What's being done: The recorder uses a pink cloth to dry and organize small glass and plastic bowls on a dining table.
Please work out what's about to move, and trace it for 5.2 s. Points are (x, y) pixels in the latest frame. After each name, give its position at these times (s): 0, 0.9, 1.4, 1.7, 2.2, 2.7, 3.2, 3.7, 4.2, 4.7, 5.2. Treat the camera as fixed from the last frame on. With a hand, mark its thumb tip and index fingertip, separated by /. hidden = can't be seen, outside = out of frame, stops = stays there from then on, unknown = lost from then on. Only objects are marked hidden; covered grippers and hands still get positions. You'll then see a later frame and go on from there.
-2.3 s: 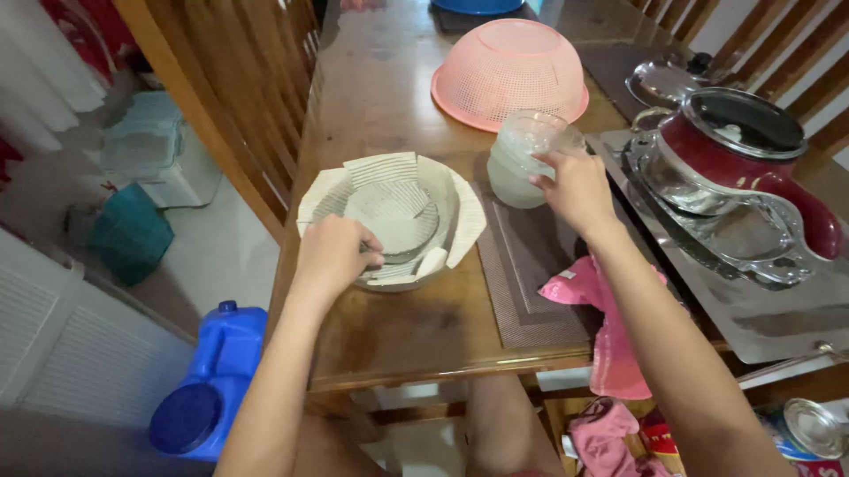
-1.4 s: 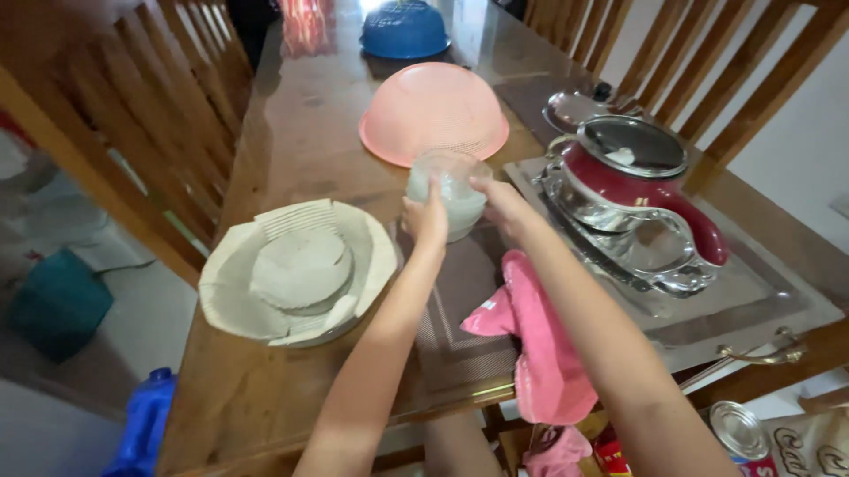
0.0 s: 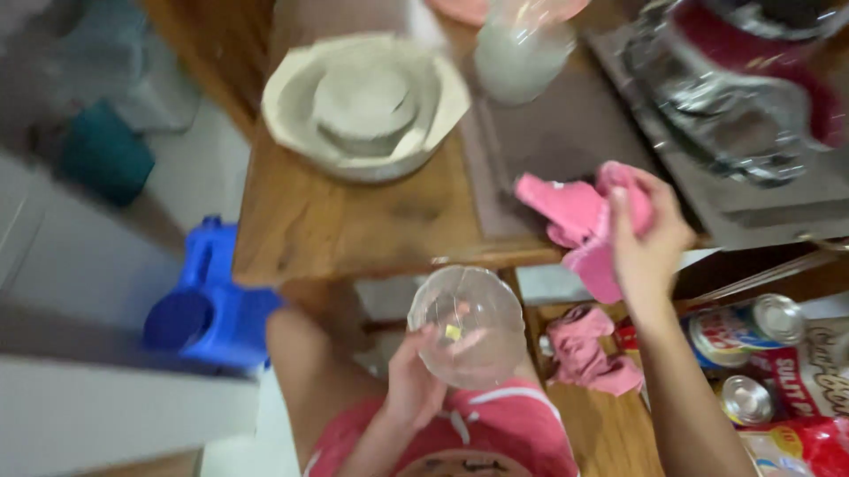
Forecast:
pink drying cloth: (593, 223) (513, 323) (394, 368) (431, 382) (408, 350) (438, 387) (418, 355) (448, 396) (467, 373) (458, 361) (439, 377)
small clear glass bowl: (466, 326) (384, 384) (389, 391) (393, 396) (399, 404) (399, 400) (400, 395) (418, 399) stops
left hand: (426, 327)/(443, 294) (340, 397)/(357, 352) (346, 393)/(375, 365) (372, 406)/(373, 350) (369, 399)/(375, 350) (370, 395)/(374, 351) (363, 390)/(372, 347) (364, 390)/(396, 369) (377, 389)/(377, 403) (409, 395)/(409, 372) (394, 376)/(415, 389)
right hand: (619, 192)/(633, 176) (559, 348)/(534, 337) (372, 427)/(379, 434) (380, 406)/(378, 410) (413, 400)/(405, 377) (381, 413)/(383, 409) (388, 398)/(381, 372) (465, 367)/(463, 385) (513, 345)/(488, 334) (426, 419)/(418, 387) (445, 340)/(435, 354)

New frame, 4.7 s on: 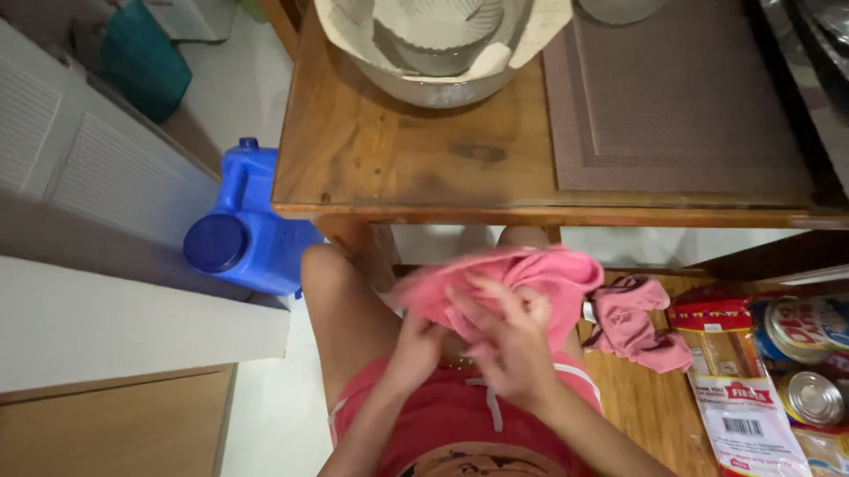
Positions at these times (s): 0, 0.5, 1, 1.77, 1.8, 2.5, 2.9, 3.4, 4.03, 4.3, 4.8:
pink drying cloth: (511, 285) (485, 300) (494, 332) (466, 273) (465, 275) (466, 294) (486, 318) (488, 296) (469, 294) (474, 291) (481, 287)
small clear glass bowl: (467, 312) (465, 313) (468, 305) (455, 306) (455, 306) (444, 306) (448, 309) (446, 292) (443, 297) (435, 295) (459, 309)
left hand: (451, 315)/(452, 293) (441, 294)/(460, 309) (430, 288)/(451, 287) (404, 292)/(445, 272) (402, 296)/(444, 277) (404, 289)/(430, 284) (413, 304)/(426, 317) (391, 297)/(411, 306) (420, 280)/(440, 274) (402, 285)/(419, 253) (420, 302)/(427, 264)
right hand: (474, 337)/(467, 306) (497, 262)/(483, 277) (507, 259)/(490, 264) (449, 300)/(443, 282) (450, 302)/(445, 283) (488, 280)/(477, 269) (480, 253)/(461, 248) (473, 327)/(479, 284) (488, 310)/(482, 301) (483, 273)/(507, 241) (461, 344)/(452, 326)

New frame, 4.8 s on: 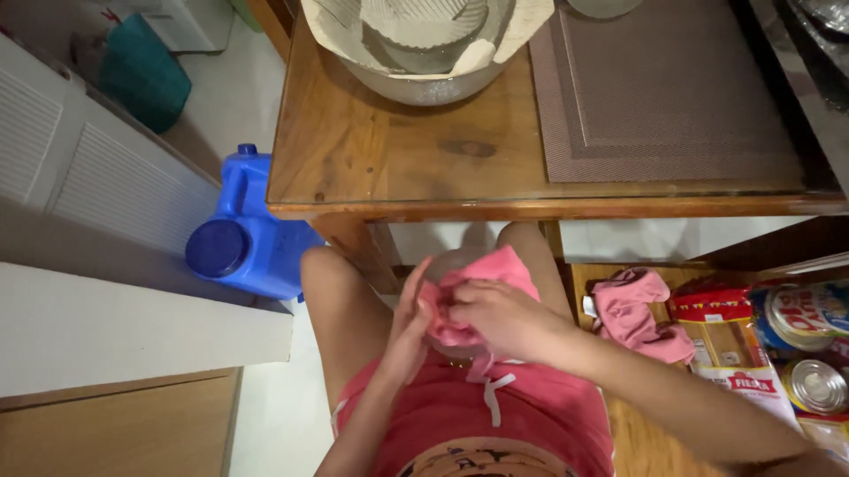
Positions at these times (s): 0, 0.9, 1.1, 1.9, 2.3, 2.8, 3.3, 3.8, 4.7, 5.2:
pink drying cloth: (484, 282) (487, 301) (529, 291) (483, 328) (551, 275) (546, 272) (554, 214) (521, 153) (520, 138) (515, 139)
small clear glass bowl: (462, 305) (446, 293) (457, 291) (463, 314) (479, 296) (426, 236) (471, 126) (402, 54) (429, 19) (427, 25)
left hand: (423, 297)/(429, 259) (388, 286)/(406, 255) (433, 287)/(444, 258) (438, 294)/(445, 266) (447, 288)/(447, 253) (344, 240)/(390, 201) (326, 111)/(408, 81) (345, 43)/(353, 21) (395, 7)/outside outside
right hand: (463, 339)/(455, 322) (498, 283)/(491, 265) (455, 282)/(460, 259) (469, 274)/(463, 263) (486, 283)/(479, 265) (541, 267)/(543, 253) (546, 177)/(529, 156) (453, 134)/(453, 64) (469, 52)/(453, 46) (463, 51)/(440, 44)

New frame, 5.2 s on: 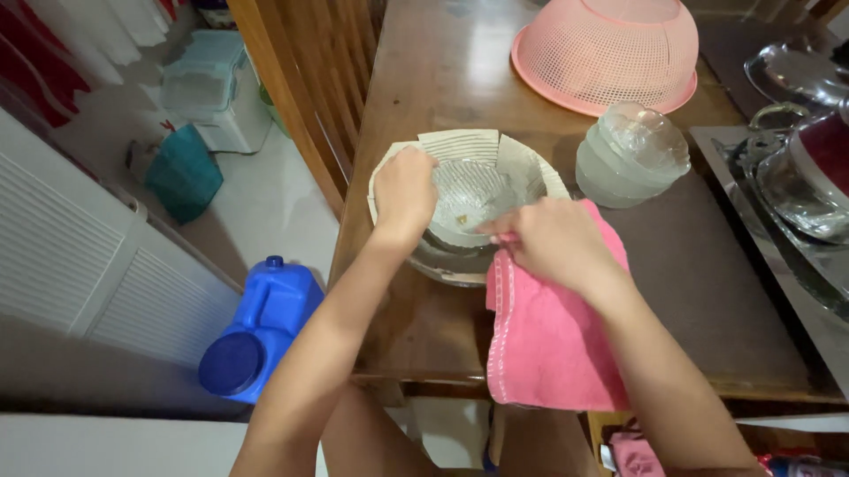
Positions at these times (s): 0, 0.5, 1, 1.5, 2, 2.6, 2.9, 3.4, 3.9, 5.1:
pink drying cloth: (554, 325) (563, 308) (561, 305) (556, 306) (554, 296) (613, 355) (638, 297) (638, 275) (679, 285) (677, 452)
small clear glass bowl: (464, 203) (472, 201) (479, 192) (472, 189) (472, 187) (492, 190) stops
small clear glass bowl: (642, 143) (642, 143) (642, 143) (642, 143) (642, 143) (642, 143) (642, 143) (634, 130) (703, 125) (536, 418)
left hand: (423, 177)/(434, 166) (446, 167)/(420, 167) (440, 194)/(433, 206) (436, 177)/(426, 191) (438, 161)/(427, 187) (528, 246)/(500, 218) (595, 255)/(577, 222) (648, 248)/(642, 233) (630, 218)/(622, 208) (474, 431)/(506, 368)
right hand: (503, 238)/(481, 229) (539, 211)/(514, 193) (522, 208)/(528, 163) (513, 216)/(529, 181) (535, 204)/(539, 168) (562, 278)/(561, 212) (657, 169)/(676, 138) (626, 160)/(637, 150) (711, 173)/(711, 160) (803, 384)/(761, 364)

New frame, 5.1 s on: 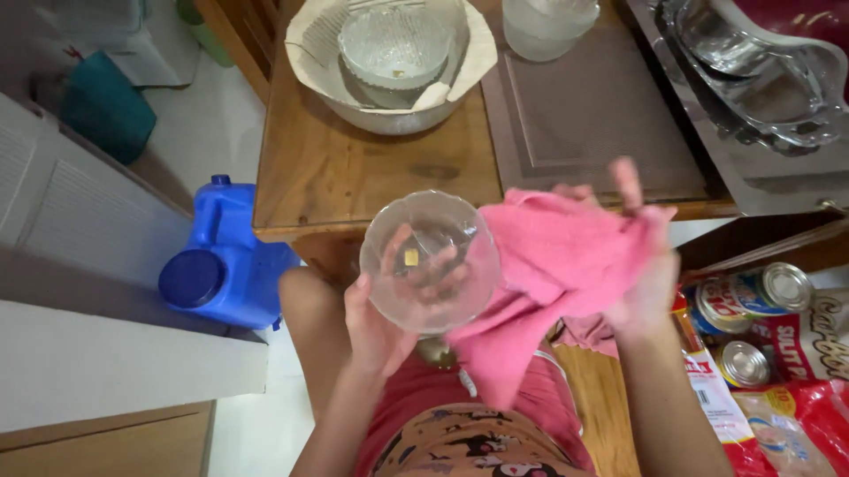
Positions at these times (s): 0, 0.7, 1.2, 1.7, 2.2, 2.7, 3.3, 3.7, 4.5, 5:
pink drying cloth: (550, 272) (541, 324) (527, 334) (447, 314) (460, 296) (459, 324) (471, 292) (475, 280) (484, 327) (445, 321)
small clear glass bowl: (428, 261) (411, 284) (403, 282) (438, 294) (440, 309) (434, 304) (452, 309) (450, 312) (440, 293) (414, 305)
left hand: (363, 271)/(407, 227) (348, 286)/(400, 252) (353, 290)/(384, 246) (387, 312)/(429, 289) (423, 328)/(415, 270) (419, 313)/(407, 274) (427, 321)/(420, 272) (420, 304)/(421, 261) (419, 315)/(410, 268) (362, 296)/(397, 275)
right hand: (648, 193)/(616, 182) (590, 289)/(576, 281) (486, 344)/(481, 309) (419, 335)/(426, 349) (448, 322)/(437, 302) (443, 322)/(441, 310) (440, 299)/(443, 281) (431, 314)/(426, 303) (438, 281)/(439, 267) (410, 386)/(407, 342)

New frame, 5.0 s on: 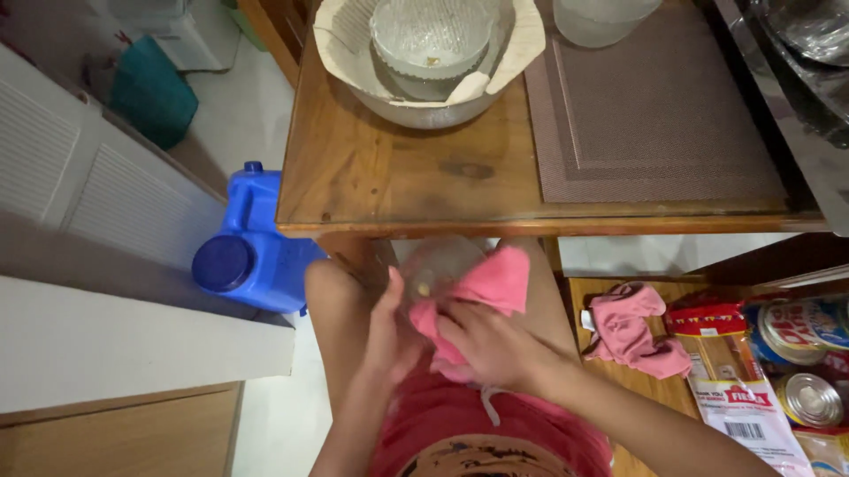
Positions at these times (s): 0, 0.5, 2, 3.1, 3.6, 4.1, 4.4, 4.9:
pink drying cloth: (475, 302) (517, 330) (494, 288) (489, 297) (498, 317) (482, 297) (491, 285) (464, 280)
small clear glass bowl: (444, 285) (477, 304) (466, 286) (456, 281) (464, 268) (435, 289) (465, 280) (467, 303)
left hand: (392, 273)/(427, 253) (435, 308)/(444, 316) (428, 277)/(451, 277) (414, 289)/(438, 297) (411, 271)/(429, 288) (404, 268)/(446, 277) (445, 285)/(440, 245) (432, 292)/(449, 258)
right hand: (436, 365)/(435, 321) (551, 267)/(540, 262) (501, 293)/(491, 296) (507, 266)/(492, 251) (519, 306)/(507, 281) (472, 337)/(479, 310) (455, 275)/(439, 298) (493, 289)/(474, 273)

